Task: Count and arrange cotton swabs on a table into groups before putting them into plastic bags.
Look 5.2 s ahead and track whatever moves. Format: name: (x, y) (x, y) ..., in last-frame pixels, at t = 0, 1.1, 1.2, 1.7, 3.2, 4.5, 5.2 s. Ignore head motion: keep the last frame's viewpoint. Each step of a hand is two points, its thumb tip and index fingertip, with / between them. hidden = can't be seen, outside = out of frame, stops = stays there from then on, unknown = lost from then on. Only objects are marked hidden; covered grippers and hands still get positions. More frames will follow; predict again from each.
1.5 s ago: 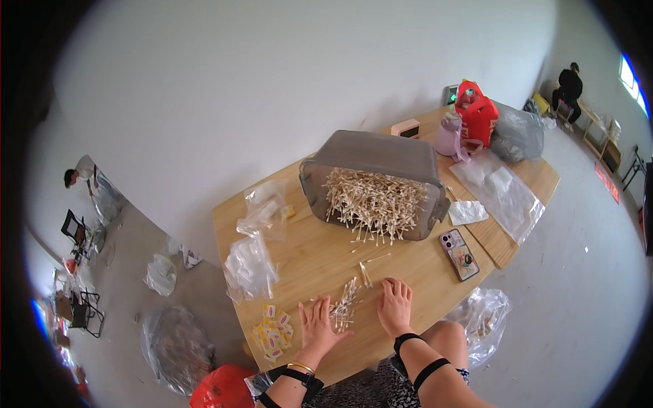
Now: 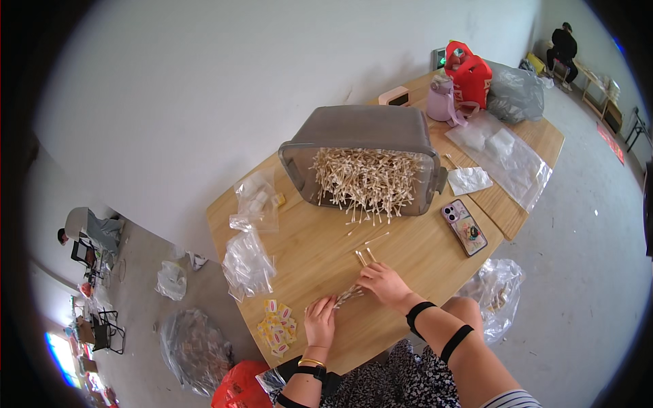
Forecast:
small bunch of cotton swabs: (348, 295) (342, 304) (336, 308) (350, 300) (339, 306) (343, 306) (335, 300)
left hand: (333, 310)/(334, 298) (347, 316)/(324, 291) (348, 316)/(324, 291) (347, 314)/(332, 290) (347, 314)/(334, 294) (355, 318)/(333, 295) (356, 316)/(332, 289)
right hand: (368, 286)/(360, 283) (347, 272)/(340, 268) (332, 291)/(324, 289) (369, 292)/(358, 281) (342, 290)/(335, 284) (369, 292)/(368, 273) (365, 292)/(364, 274)

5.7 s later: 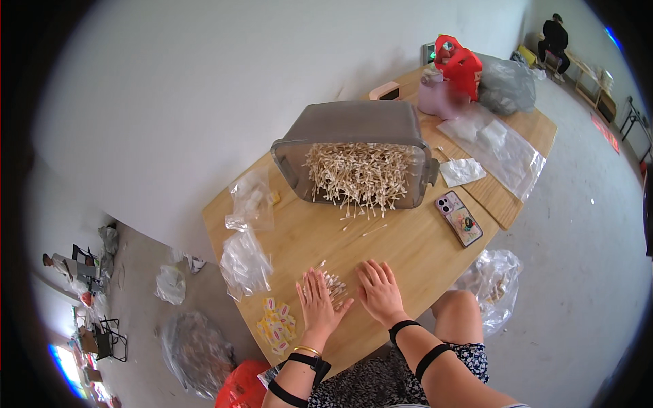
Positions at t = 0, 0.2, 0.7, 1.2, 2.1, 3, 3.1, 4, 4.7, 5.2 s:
left hand: (350, 301)/(319, 272) (354, 309)/(324, 281) (363, 305)/(337, 277) (362, 304)/(334, 277) unknown
right hand: (361, 286)/(359, 268) (363, 284)/(360, 265) (376, 286)/(373, 268) (364, 285)/(362, 262) (365, 279)/(363, 260) stops

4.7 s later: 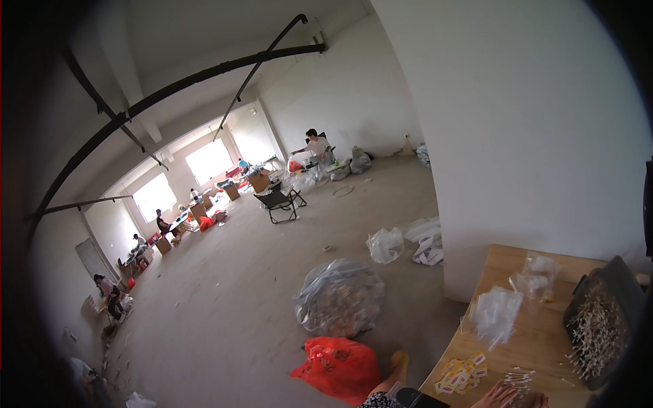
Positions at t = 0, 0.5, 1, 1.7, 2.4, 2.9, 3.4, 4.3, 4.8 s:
small bunch of cotton swabs: (516, 386) (516, 386) (516, 386) (515, 384) (504, 381) (524, 374) (512, 386) stops
right hand: (526, 406)/(541, 394) (526, 406)/(542, 394) (526, 406)/(541, 394) (526, 404)/(541, 393) (509, 400)/(521, 388) (512, 397)/(528, 385) (515, 406)/(530, 395) (511, 396)/(526, 385) (512, 401)/(526, 391)

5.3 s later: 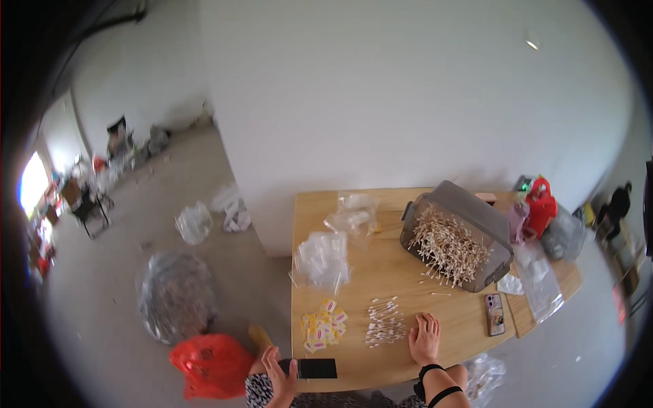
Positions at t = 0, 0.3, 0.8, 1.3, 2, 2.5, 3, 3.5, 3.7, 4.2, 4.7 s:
small bunch of cotton swabs: (385, 322) (385, 322) (389, 322) (390, 325) (380, 324) (369, 323) (378, 309) (376, 332) stops
left hand: (294, 363)/(276, 349) (328, 380)/(309, 358) (389, 347)/(386, 314) (384, 341)/(380, 313) (392, 336)/(377, 306) (372, 339)/(370, 312) (384, 336)/(384, 307) (385, 360)/(379, 328) (390, 356)/(379, 323) (391, 330)/(378, 299) (387, 335)/(381, 303)
right hand: (413, 331)/(418, 316) (418, 326)/(421, 315) (396, 302)/(390, 294) (402, 314)/(398, 304) (408, 326)/(417, 312) (391, 327)/(400, 311) (396, 326)/(405, 310) (408, 326)/(417, 312) stops

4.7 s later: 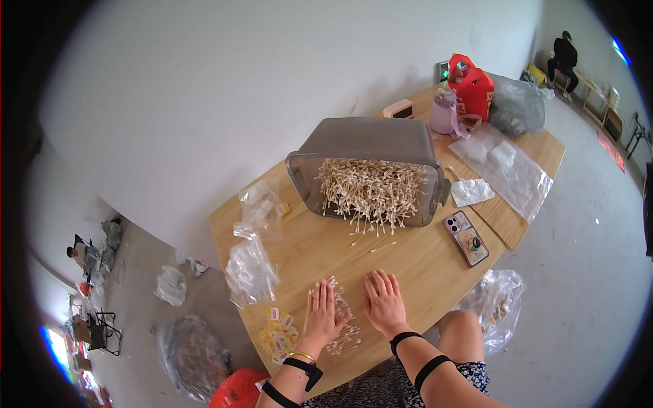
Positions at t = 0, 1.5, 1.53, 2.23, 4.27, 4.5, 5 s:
left hand: (352, 315)/(327, 285) (351, 302)/(326, 272) (350, 301)/(326, 271) unknown

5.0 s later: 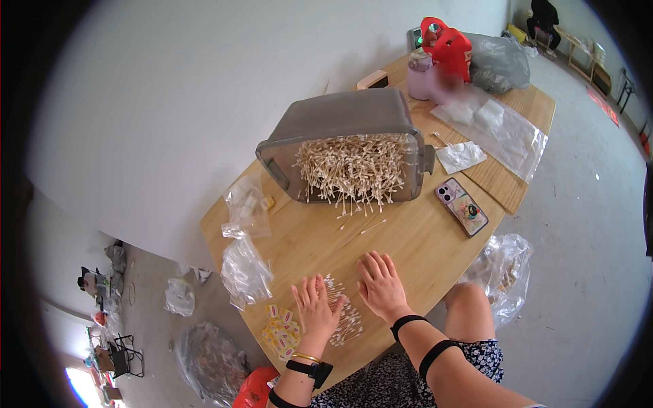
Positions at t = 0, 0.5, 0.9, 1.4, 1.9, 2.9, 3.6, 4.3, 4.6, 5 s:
small bunch of cotton swabs: (340, 310) (334, 304) (335, 306) (335, 304) (336, 301) (338, 305) (341, 304) (334, 298) (330, 295) (338, 293)
left hand: (347, 298)/(315, 276) (370, 335)/(340, 311) (374, 341)/(348, 316) unknown

